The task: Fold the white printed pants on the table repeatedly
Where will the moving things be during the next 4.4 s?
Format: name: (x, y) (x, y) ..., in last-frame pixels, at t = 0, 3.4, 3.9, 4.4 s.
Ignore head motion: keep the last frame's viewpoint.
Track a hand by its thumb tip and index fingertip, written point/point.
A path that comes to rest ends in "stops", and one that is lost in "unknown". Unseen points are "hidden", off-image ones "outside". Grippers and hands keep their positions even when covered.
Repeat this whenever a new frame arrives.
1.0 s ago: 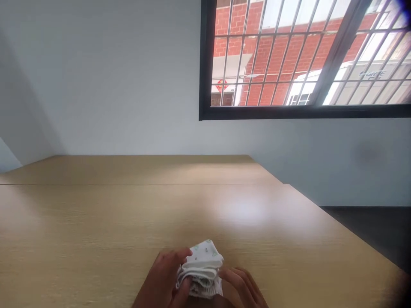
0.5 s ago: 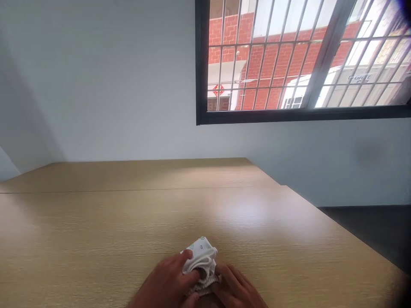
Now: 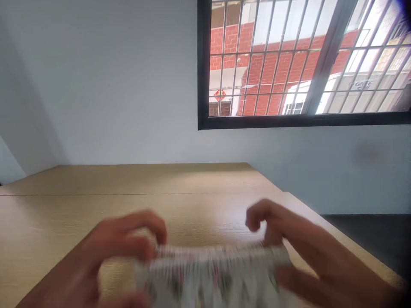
white printed pants: (212, 278) hidden (246, 263) (243, 258)

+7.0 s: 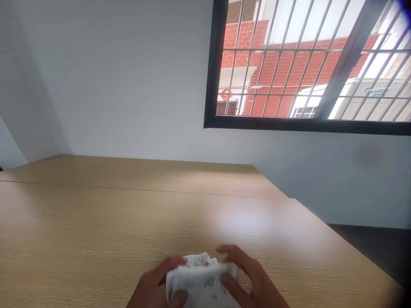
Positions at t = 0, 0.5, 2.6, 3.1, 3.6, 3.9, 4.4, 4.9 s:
white printed pants: (198, 260) (200, 273) (224, 232) (216, 257) (220, 264) (219, 260) (220, 260) (213, 268)

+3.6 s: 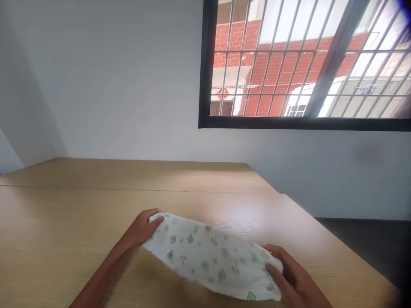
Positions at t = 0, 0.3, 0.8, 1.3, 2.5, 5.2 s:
white printed pants: (213, 258) (213, 255) (211, 255) (200, 259) (199, 277) (186, 242)
left hand: (163, 220)/(163, 224) (164, 222)/(169, 216) (191, 240)/(185, 229) (192, 231)/(199, 231) (177, 271)/(182, 255) (138, 264)/(147, 234)

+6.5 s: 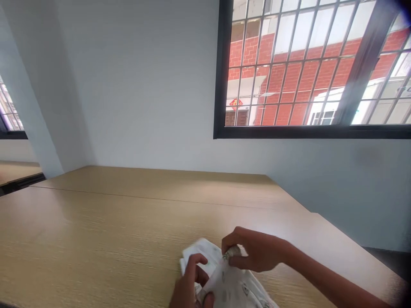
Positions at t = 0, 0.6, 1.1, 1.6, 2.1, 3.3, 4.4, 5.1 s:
white printed pants: (225, 281) (230, 287) (232, 301) (232, 293) (229, 282) (237, 286) (210, 281) (208, 290)
left hand: (207, 298)/(207, 261) outside/(224, 269) (213, 263)/(213, 247) (214, 293)/(224, 281) (188, 272)/(182, 250) unknown
right hand: (235, 260)/(227, 258) (244, 307)/(231, 270) (241, 250)/(240, 249) (244, 296)/(235, 284) outside/(293, 300) (279, 253)/(276, 255) (243, 254)/(238, 256) (217, 300)/(213, 281)

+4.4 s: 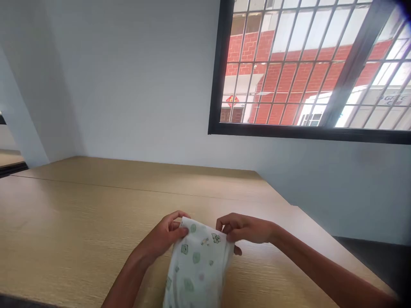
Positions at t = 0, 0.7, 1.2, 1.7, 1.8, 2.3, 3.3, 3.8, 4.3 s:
white printed pants: (198, 265) (195, 274) (206, 263) (208, 256) (208, 256) (205, 255) (202, 243) (197, 243) (202, 291)
left hand: (189, 232)/(189, 224) (188, 285)/(199, 259) (197, 227)/(200, 225) (195, 286)/(203, 279) (193, 288)/(203, 282) (183, 270)/(191, 275) (197, 219)/(204, 207) (182, 258)/(189, 240) (144, 280)/(160, 272)
right hand: (229, 242)/(224, 244) (203, 283)/(201, 267) (219, 231)/(216, 229) (222, 292)/(217, 289) (217, 298)/(211, 289) (205, 297)/(195, 281) (232, 215)/(226, 207) (227, 224)/(218, 222) (257, 287)/(262, 287)

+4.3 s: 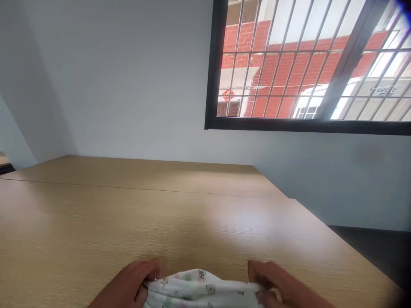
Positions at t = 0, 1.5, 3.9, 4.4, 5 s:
white printed pants: (202, 291) (183, 288) (208, 262) (212, 224) (208, 253)
right hand: (260, 283)/(264, 282) (207, 282)/(209, 282) (262, 257)/(263, 240) (231, 211)/(218, 208) (247, 241)/(245, 242)

